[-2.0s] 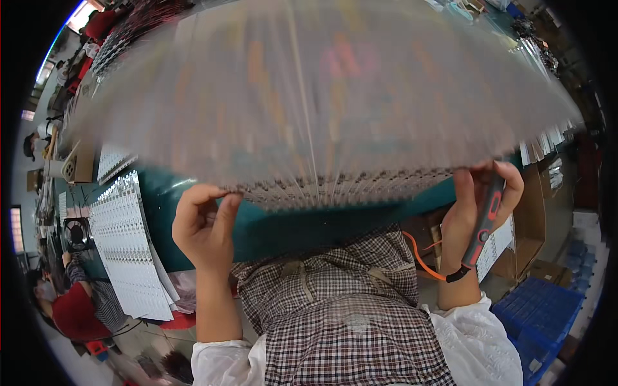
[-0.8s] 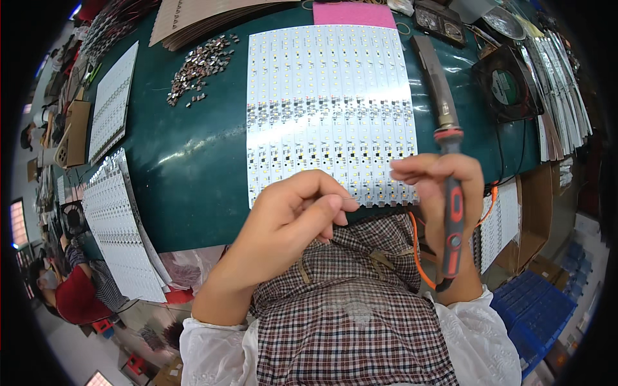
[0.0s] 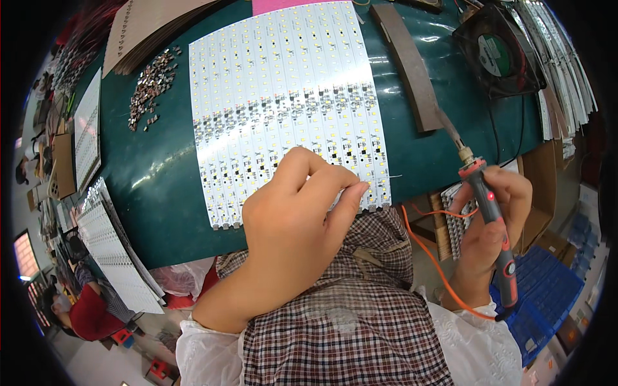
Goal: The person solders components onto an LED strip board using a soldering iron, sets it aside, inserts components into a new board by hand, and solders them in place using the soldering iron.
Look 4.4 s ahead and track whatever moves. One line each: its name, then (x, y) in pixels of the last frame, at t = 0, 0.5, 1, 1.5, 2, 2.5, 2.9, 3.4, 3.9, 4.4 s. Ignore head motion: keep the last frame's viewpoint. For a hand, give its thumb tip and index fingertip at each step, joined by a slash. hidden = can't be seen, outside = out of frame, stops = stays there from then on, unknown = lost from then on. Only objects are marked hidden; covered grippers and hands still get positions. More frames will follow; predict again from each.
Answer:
gray and red soldering iron: (486, 205) (473, 224) (473, 213) (470, 206) (469, 206) (470, 206) (471, 211) (452, 211) stops
thin solder wire: (388, 178) (381, 172) (376, 166) (375, 163) (375, 164) (375, 164) (362, 166) stops
left hand: (351, 188)/(349, 184) (362, 181)/(363, 177) (356, 177)/(355, 174) (357, 176)/(357, 173) (356, 177)/(359, 174) (357, 176)/(361, 171) (348, 175)/(347, 174) (346, 174)/(348, 169) (350, 173)/(354, 161) (351, 172)/(355, 160)
right hand: (500, 231)/(491, 163) (451, 210)/(474, 200) (449, 195)/(468, 193) (447, 185)/(462, 192) (447, 185)/(464, 192) (449, 186)/(464, 192) (452, 189)/(468, 192) (428, 194)/(448, 194) stops

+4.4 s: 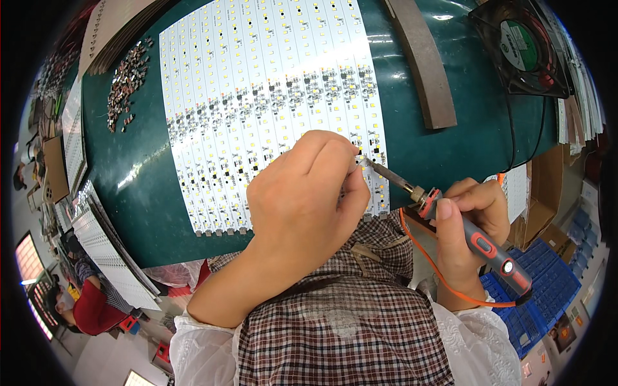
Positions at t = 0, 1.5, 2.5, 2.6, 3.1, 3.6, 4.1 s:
gray and red soldering iron: (460, 227) (443, 231) (437, 234) (434, 233) (431, 234) (432, 234) (414, 235)
thin solder wire: (361, 165) (343, 164) (323, 167) (324, 168) (330, 167) (316, 168) (309, 171)
left hand: (345, 173)/(349, 161) (333, 171)/(332, 174) (309, 177)/(305, 176) (310, 177)/(305, 176) (312, 173)/(316, 171) (301, 177)/(302, 174) (300, 179)/(291, 180)
right hand: (433, 205)/(457, 206) (414, 210)/(440, 209) (407, 214)/(435, 208) (399, 214)/(428, 209) (395, 215)/(423, 213) (400, 215)/(428, 210) (378, 217)/(409, 211)

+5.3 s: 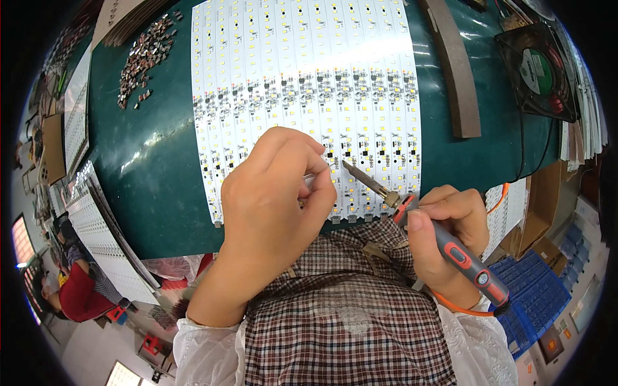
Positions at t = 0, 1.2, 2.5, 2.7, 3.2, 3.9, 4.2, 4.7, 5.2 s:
gray and red soldering iron: (435, 233) (436, 231) (414, 236) (417, 235) (403, 233) (399, 237) (402, 235) (387, 236) (383, 238)
thin solder wire: (330, 166) (312, 167) (317, 169) (318, 168) (299, 168) (300, 165) (295, 167) (280, 170) (284, 169)
left hand: (319, 173)/(315, 173) (289, 175)/(291, 174) (306, 178)/(299, 177) (305, 180)/(300, 177) (290, 178)/(282, 176) (290, 175)/(283, 177) (280, 175)/(278, 171) (273, 181)/(265, 178) (276, 178)/(268, 179)
right hand: (401, 216)/(432, 209) (403, 213)/(433, 208) (381, 219)/(411, 214) (384, 218)/(414, 214) (370, 219)/(401, 212) (364, 222)/(395, 215) (368, 220)/(399, 213) (354, 222)/(385, 212) (349, 222)/(379, 212)

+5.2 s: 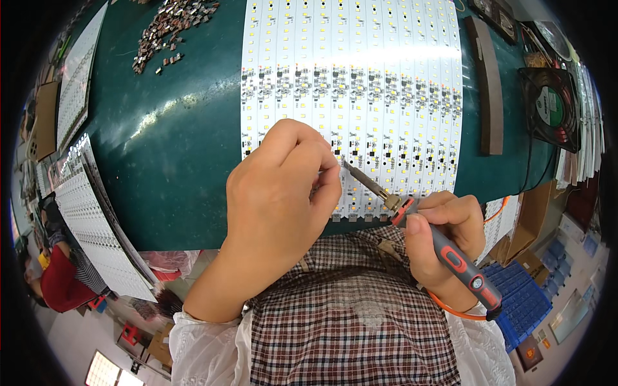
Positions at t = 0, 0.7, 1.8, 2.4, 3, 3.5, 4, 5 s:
gray and red soldering iron: (432, 235) (432, 233) (417, 236) (421, 235) (401, 232) (403, 235) (395, 235) (384, 234)
thin solder wire: (340, 162) (316, 164) (326, 162) (301, 165) (305, 161) (307, 164) (284, 165) (289, 161)
left hand: (326, 170)/(325, 171) (303, 169)/(305, 164) (309, 167)/(310, 165) (286, 170)/(285, 167) (293, 171)/(285, 168) (287, 165)/(284, 162) (270, 170)/(267, 165) (274, 167)/(275, 159)
right hand: (400, 219)/(429, 211) (402, 219)/(432, 211) (385, 221)/(415, 213) (389, 217)/(419, 210) (368, 218)/(398, 210) (371, 222)/(401, 213) (364, 222)/(395, 214) (352, 219)/(382, 213)

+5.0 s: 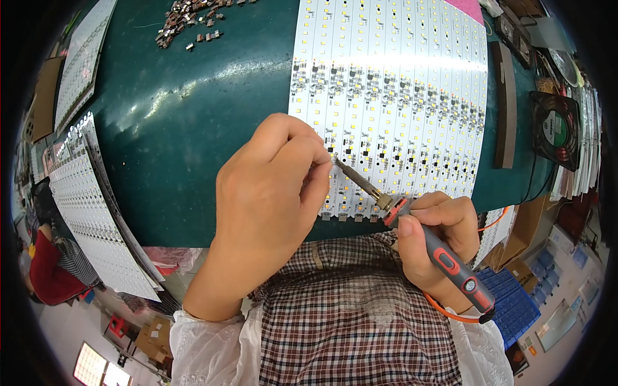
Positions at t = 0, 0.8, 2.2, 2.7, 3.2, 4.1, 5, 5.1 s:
white LED board with tan back: (398, 89) (398, 89) (398, 89) (398, 89) (398, 89) (398, 89) (477, 109) (427, 255)
gray and red soldering iron: (422, 234) (411, 232) (405, 232) (395, 230) (395, 233) (509, 201) (534, 245) (565, 210)
thin solder wire: (332, 159) (312, 159) (295, 156) (295, 156) (297, 156) (255, 113) (260, 261) hidden
left hand: (313, 164)/(319, 157) (299, 165)/(297, 163) (284, 166)/(280, 160) (285, 166)/(279, 163) (281, 163)/(284, 155) (261, 131)/(257, 120) (271, 177)/(257, 166) (269, 185)/(258, 184)
right hand: (392, 220)/(421, 215) (379, 219)/(410, 208) (372, 217)/(403, 206) (360, 218)/(391, 207) (362, 222)/(391, 209) (501, 164)/(514, 160) (538, 210)/(558, 205) (537, 226)/(550, 205)

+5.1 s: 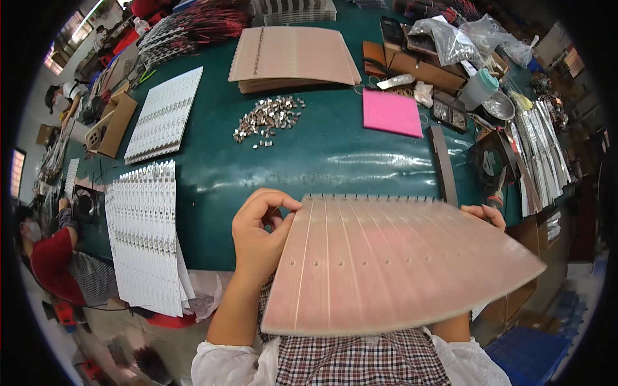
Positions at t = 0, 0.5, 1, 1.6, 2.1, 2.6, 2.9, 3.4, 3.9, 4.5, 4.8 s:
white LED board with tan back: (391, 259) (380, 271) (383, 276) (387, 279) (380, 276) (408, 122) (224, 90) (154, 109) (160, 106) stops
gray and red soldering iron: (495, 200) (490, 210) (487, 211) (487, 211) (489, 208) (492, 214) (489, 219) (485, 221) (471, 208) (470, 213) (471, 218)
white LED board with tan back: (294, 55) (294, 55) (294, 55) (294, 55) (294, 55) (294, 55) (294, 55) (294, 55) (294, 55) (294, 52) (292, 39)
left hand: (297, 212)/(293, 207) (297, 223)/(291, 219) (300, 222)/(291, 207) (298, 211)/(301, 194) (304, 209)/(306, 193) (298, 205)/(288, 202) (148, 155)/(150, 160) (113, 141)/(112, 145) (151, 98)/(155, 108) (238, 67)/(236, 78) (230, 45)/(232, 52)
right hand: (474, 221)/(484, 206) (455, 233)/(473, 218) (451, 234)/(468, 219) (451, 234)/(468, 220) (453, 234)/(473, 216) (478, 192)/(491, 186) (475, 191)/(489, 182) (475, 204)/(481, 197) (459, 194)/(465, 186) (458, 200)/(465, 191) (458, 206)/(466, 196)

